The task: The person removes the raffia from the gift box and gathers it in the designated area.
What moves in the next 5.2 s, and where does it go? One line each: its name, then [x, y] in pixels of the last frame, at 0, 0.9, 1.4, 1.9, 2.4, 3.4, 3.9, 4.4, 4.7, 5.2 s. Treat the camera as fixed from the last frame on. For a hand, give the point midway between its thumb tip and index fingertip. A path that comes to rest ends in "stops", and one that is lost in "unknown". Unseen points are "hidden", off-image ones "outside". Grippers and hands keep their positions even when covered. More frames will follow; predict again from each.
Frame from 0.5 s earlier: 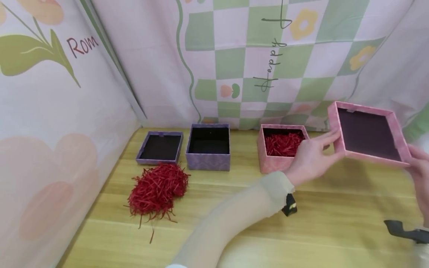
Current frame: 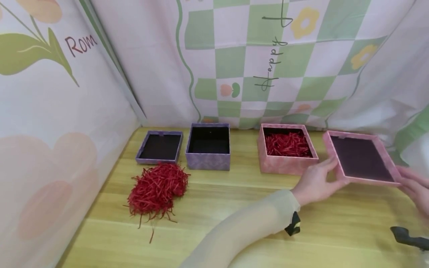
pink box lid: [362, 159] [344, 159] [350, 159] stops
bunch of red raffia: [287, 144] [287, 144] [287, 144] [287, 144] [287, 144] [287, 144] [278, 143] [275, 145] stops
left hand: [353, 167] [344, 179] [337, 150] [291, 137] [283, 138] stops
right hand: [407, 172] [384, 166] unknown

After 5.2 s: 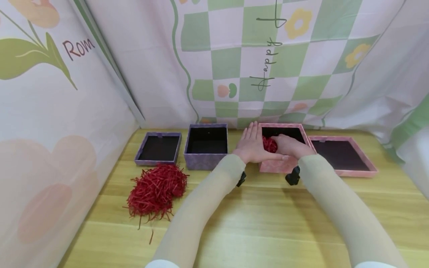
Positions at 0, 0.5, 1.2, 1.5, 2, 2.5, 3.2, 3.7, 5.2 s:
bunch of red raffia: [271, 144] [272, 144] [273, 138] [278, 137] [284, 129] [289, 121] [299, 126] [296, 153] [273, 194]
right hand: [278, 148] [278, 148] [277, 139] [282, 134] [290, 123] [295, 111] [307, 120] [304, 149] [277, 189]

